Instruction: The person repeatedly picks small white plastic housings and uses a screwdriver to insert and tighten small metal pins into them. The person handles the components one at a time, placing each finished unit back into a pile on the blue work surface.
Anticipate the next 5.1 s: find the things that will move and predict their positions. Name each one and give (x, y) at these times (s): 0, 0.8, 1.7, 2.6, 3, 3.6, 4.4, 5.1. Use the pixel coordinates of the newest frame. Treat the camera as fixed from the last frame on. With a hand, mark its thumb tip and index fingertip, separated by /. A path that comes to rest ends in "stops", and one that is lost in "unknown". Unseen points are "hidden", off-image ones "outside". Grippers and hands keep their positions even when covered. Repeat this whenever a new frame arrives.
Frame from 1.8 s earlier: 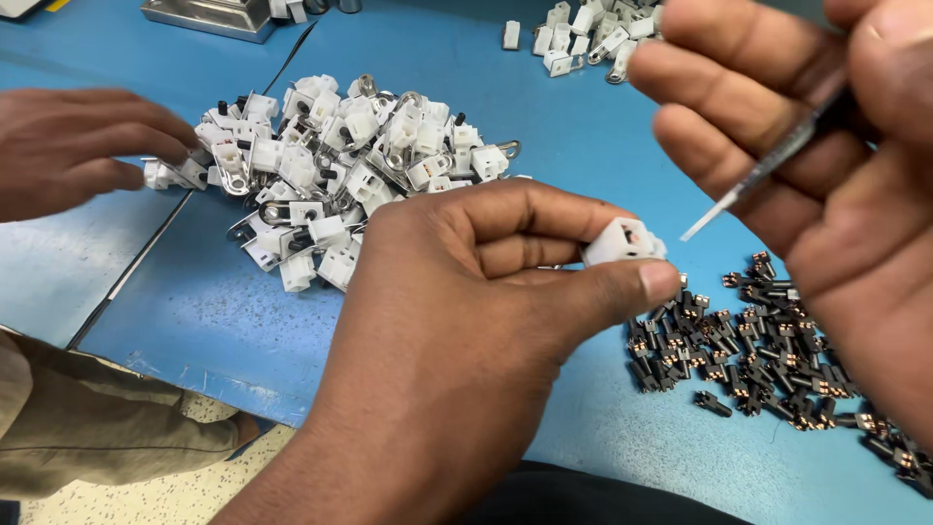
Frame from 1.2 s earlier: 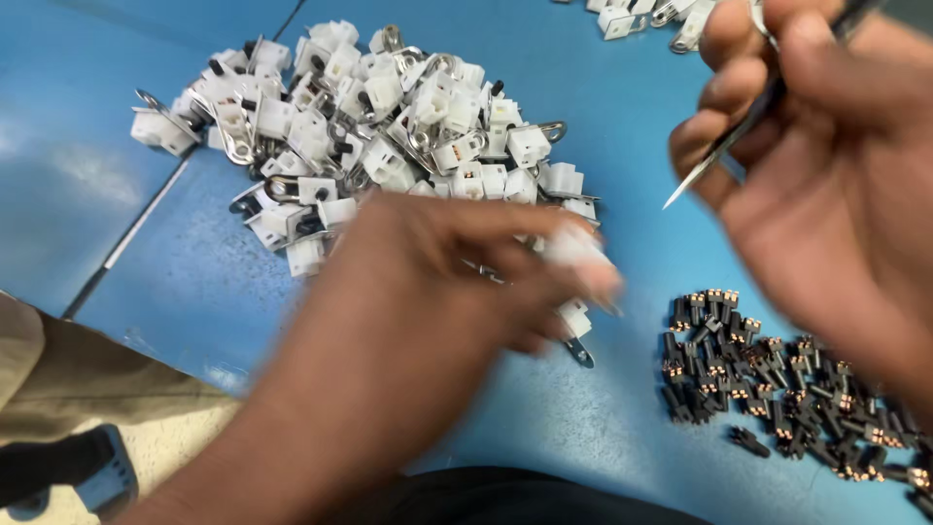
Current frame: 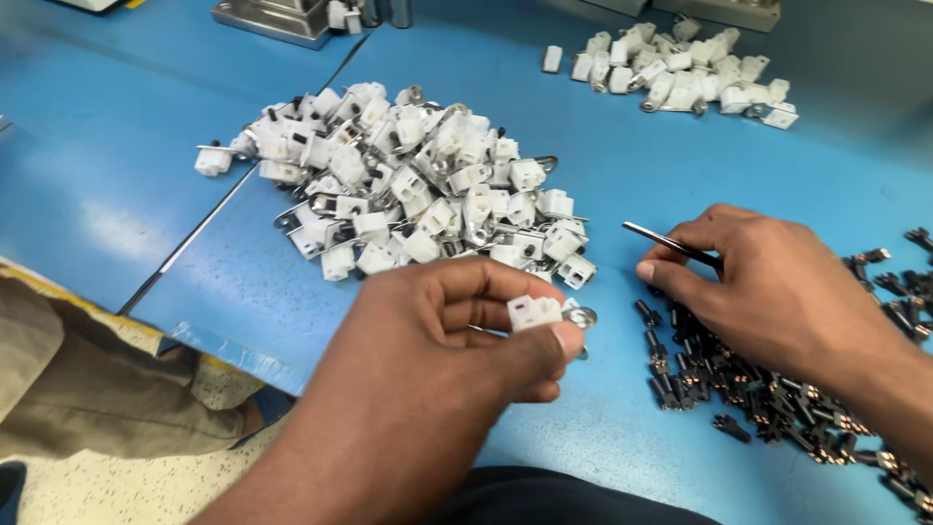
metal tweezers: (692, 254) (768, 162) (780, 186) (658, 76) (687, 147) (704, 384) (818, 290) (812, 231)
white plastic housing: (536, 314) (616, 275) (643, 282) (327, 103) hidden hidden hidden hidden
white plastic housing: hidden hidden hidden (616, 80) (598, 183) (536, 354) (586, 347) (615, 304)
black pin with copper contacts: hidden (622, 241) (652, 275) hidden hidden hidden hidden hidden
black pin with copper contacts: hidden hidden hidden hidden hidden hidden (658, 333) (634, 295)
left hand: (578, 335)/(560, 314) (644, 305)/(620, 323) (674, 319)/(646, 322) (339, 132)/(325, 81) (532, 218)/(507, 170) (569, 397)/(547, 352) (616, 394)/(582, 358) (650, 344)/(609, 309)
right hand: (640, 275)/(666, 267) (646, 214)/(661, 204) (819, 153)/(772, 142) (623, 89)/(646, 94) (630, 207)/(631, 195) (660, 420)/(673, 381) (712, 322)/(694, 319) (803, 168)/(760, 189)

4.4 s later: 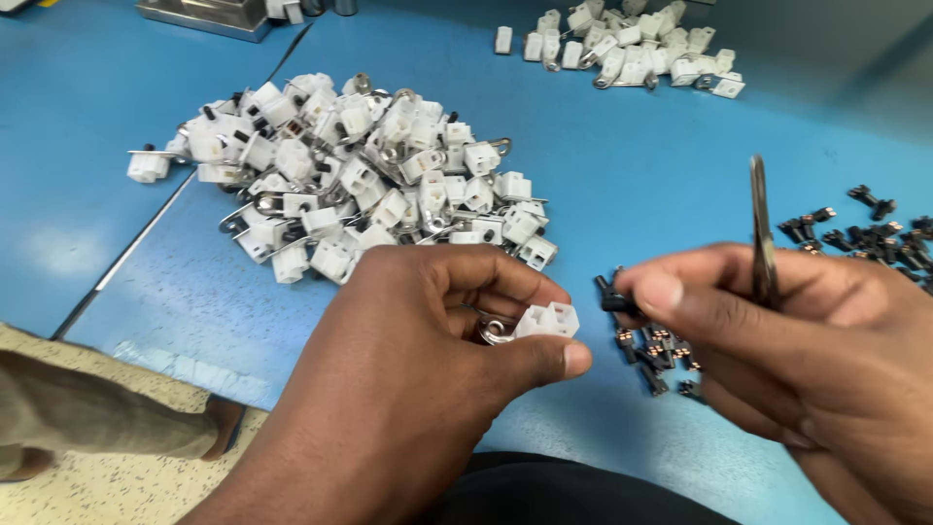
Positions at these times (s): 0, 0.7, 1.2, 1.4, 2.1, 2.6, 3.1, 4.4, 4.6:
metal tweezers: (764, 248) (750, 190) (726, 142) (733, 104) (693, 215) (680, 250) (691, 215) (644, 253) (710, 177)
white plastic housing: (547, 322) (570, 277) (581, 268) (583, 260) (274, 118) hidden hidden hidden hidden
white plastic housing: hidden hidden hidden hidden hidden (520, 317) (538, 335) (518, 305) (534, 294)
black pin with copper contacts: (620, 303) (587, 266) (599, 258) hidden hidden hidden hidden hidden hidden
black pin with copper contacts: hidden hidden hidden hidden hidden hidden (628, 250) (553, 290) (551, 285)
left hand: (576, 365)/(546, 334) (605, 313)/(566, 283) (612, 299)/(579, 282) (619, 287)/(593, 280) (344, 131)/(285, 68) (567, 334)/(547, 328) (578, 374)/(546, 358) (560, 331)/(536, 308) (576, 330)/(555, 285)
right hand: (668, 288)/(653, 287) (738, 128)/(701, 153) (752, 84)/(727, 78) (680, 100)/(666, 94) (531, 66)/(532, 63) (632, 285)/(622, 267) (645, 262)/(644, 245) (581, 292)/(587, 244) (701, 130)/(659, 130)

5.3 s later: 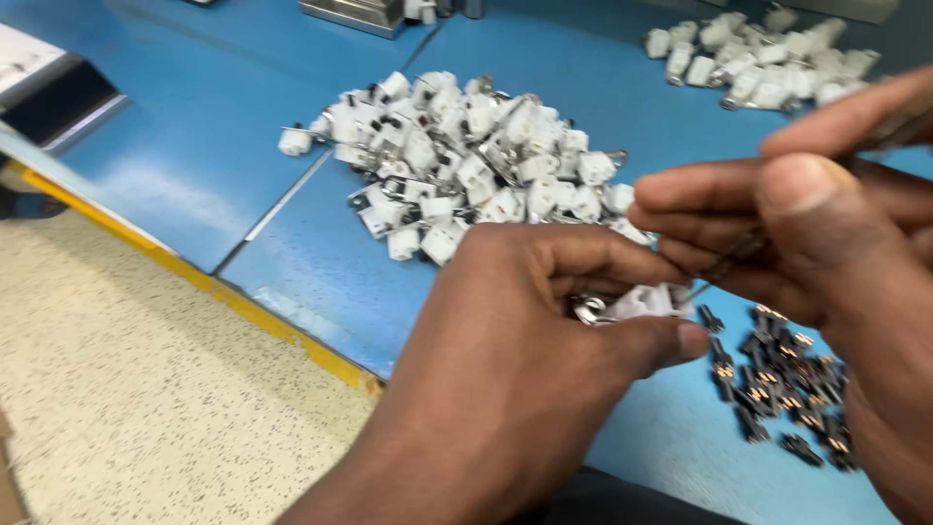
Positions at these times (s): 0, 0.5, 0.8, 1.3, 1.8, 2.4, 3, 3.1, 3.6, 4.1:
metal tweezers: (816, 182) (819, 197) (817, 201) (799, 177) (747, 45) (810, 268) (888, 226) (848, 234) (831, 218) (810, 174)
white plastic housing: (649, 303) (662, 293) (646, 294) (653, 285) (373, 150) hidden hidden hidden hidden hidden
white plastic housing: hidden hidden hidden hidden (702, 72) (667, 293) (645, 337) (647, 329) (647, 319) (666, 295)
black pin with copper contacts: hidden hidden hidden hidden hidden hidden (693, 298) (666, 313) (655, 314) hidden
left hand: (696, 342)/(683, 315) (706, 339)/(682, 306) (691, 336)/(664, 303) (683, 321)/(664, 292) (426, 187)/(396, 120) (719, 306)/(677, 273) (704, 405)/(637, 355) (708, 392)/(647, 346) (697, 375)/(639, 332) (710, 354)/(651, 329)
right hand: (802, 194)/(772, 178) (771, 149)/(728, 163) (768, 203)/(773, 193) (696, 131)/(667, 137) (710, 76)/(735, 75) (727, 274)/(712, 282) (757, 255)/(742, 278) (734, 281)/(732, 301) (796, 161)/(745, 182) (865, 103)/(800, 92)

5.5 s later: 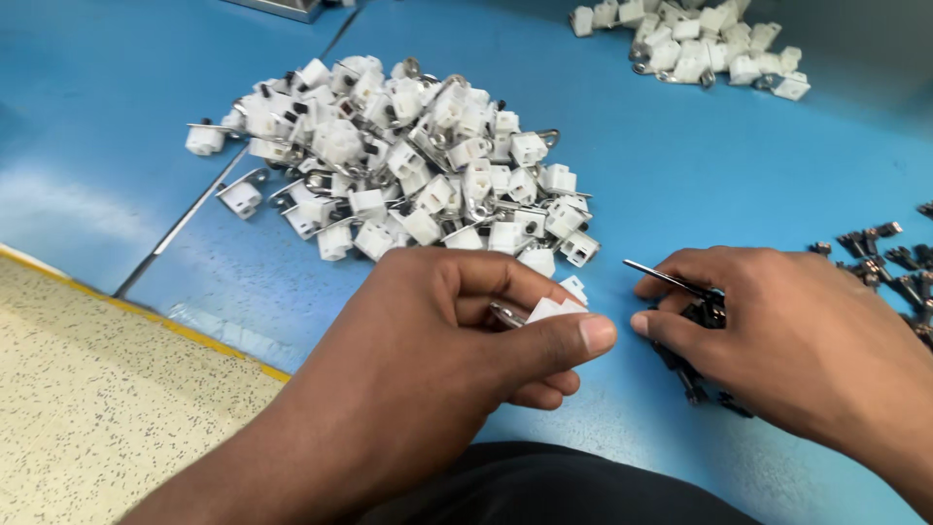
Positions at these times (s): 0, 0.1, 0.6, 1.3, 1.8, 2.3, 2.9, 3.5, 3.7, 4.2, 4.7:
metal tweezers: (685, 286) (677, 267) (682, 274) (696, 213) (764, 115) (723, 114) (694, 260) (681, 326) (790, 192) (853, 217) (786, 151)
white plastic housing: (554, 311) (546, 301) (549, 309) (572, 279) (602, 270) (579, 256) (295, 100) hidden hidden hidden hidden
white plastic housing: hidden hidden hidden hidden hidden hidden hidden (562, 327) (592, 307) (609, 289) (576, 269)
black pin with copper contacts: hidden hidden (614, 291) (600, 283) (625, 268) hidden hidden hidden hidden hidden hidden
black pin with copper contacts: hidden hidden hidden hidden hidden hidden hidden hidden (646, 244) (632, 249) (595, 265)
left hand: (594, 334)/(568, 350) (584, 323)/(566, 332) (586, 342)/(572, 312) (621, 305)/(613, 284) (619, 305)/(610, 292) (611, 262)/(601, 250) (379, 94)/(330, 54) (578, 372)/(552, 342) (614, 344)/(591, 322) (622, 329)/(597, 309) (593, 308)/(576, 283)
right hand: (651, 326)/(663, 307) (649, 311)/(661, 299) (625, 307)/(641, 291) (628, 254)/(639, 233) (778, 83)/(762, 66) (643, 108)/(669, 85) (599, 69)/(605, 50) (663, 349)/(669, 335) (669, 222)/(663, 214) (670, 238)/(666, 212) (729, 140)/(696, 144)

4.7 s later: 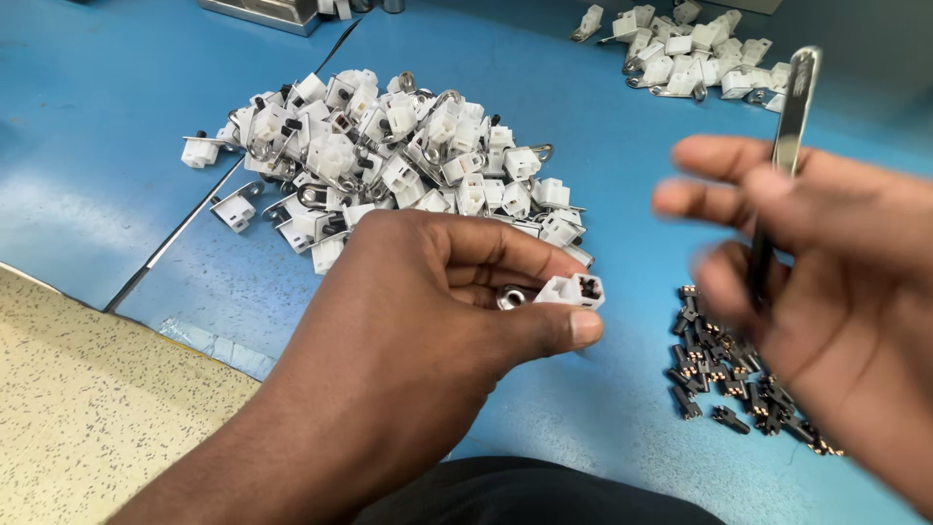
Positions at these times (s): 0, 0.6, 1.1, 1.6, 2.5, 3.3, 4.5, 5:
metal tweezers: (780, 175) (703, 156) (702, 212) (701, 248) (703, 228) (741, 285) hidden (733, 271)
white plastic housing: hidden hidden hidden (602, 311) (588, 328) (590, 285) (330, 151) hidden
left hand: (586, 333)/(570, 304) (608, 325)/(589, 310) (396, 186)/(363, 104) (620, 345)/(594, 340) (607, 362)/(596, 337) (620, 306)/(610, 293) (381, 158)/(333, 70) (609, 280)/(579, 287)
right hand: (723, 162)/(690, 166) (691, 178)/(670, 157) (602, 70)/(608, 65) (651, 268)/(656, 295) (666, 255)/(685, 243) (651, 273)/(642, 253) (639, 56)/(636, 48) (679, 319)/(668, 300)

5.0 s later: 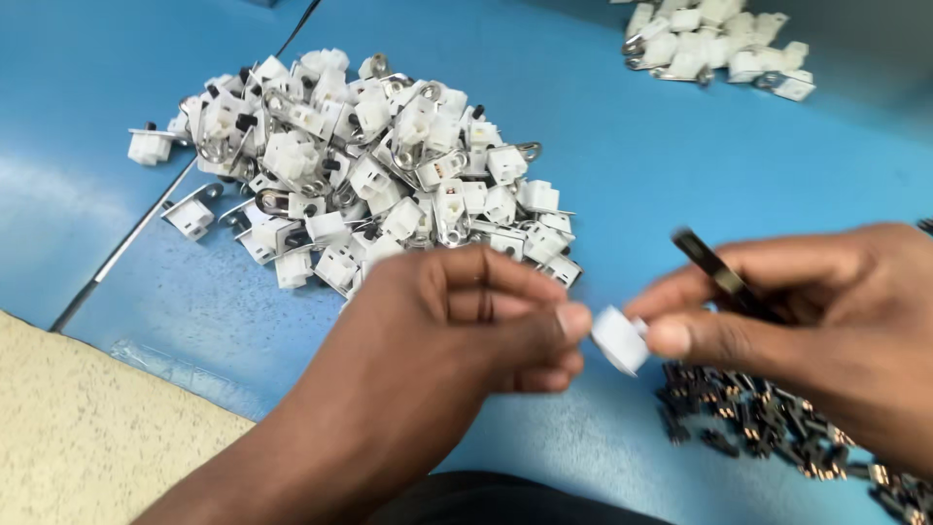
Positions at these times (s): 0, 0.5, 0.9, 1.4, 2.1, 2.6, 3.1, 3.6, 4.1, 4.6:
metal tweezers: (732, 283) (742, 270) (725, 210) (794, 186) (706, 341) (833, 168) (726, 176) (762, 40) (771, 302) (715, 271)
white plastic housing: (620, 340) (594, 414) (587, 384) (608, 340) (569, 327) (609, 309) (579, 313) hidden hidden hidden
white plastic housing: hidden hidden hidden hidden hidden hidden hidden (722, 62) (538, 334) (564, 335)
black pin with copper contacts: hidden hidden hidden (643, 239) (634, 275) (626, 306) hidden hidden hidden hidden
left hand: (597, 313)/(566, 305) (570, 394)/(578, 408) (568, 367)/(581, 400) (594, 344)/(596, 377) (595, 337)/(592, 361) (616, 337)/(600, 348) (574, 328)/(574, 335) (334, 116)/(304, 53) (600, 352)/(584, 371) (614, 377)/(550, 327)
right hand: (672, 333)/(661, 309) (688, 319)/(683, 290) (666, 226)/(689, 207) (695, 224)/(672, 212) (679, 326)/(669, 284) (873, 147)/(846, 108) (710, 203)/(679, 188) (711, 80)/(734, 61) (665, 327)/(680, 314) (670, 309)/(685, 310)

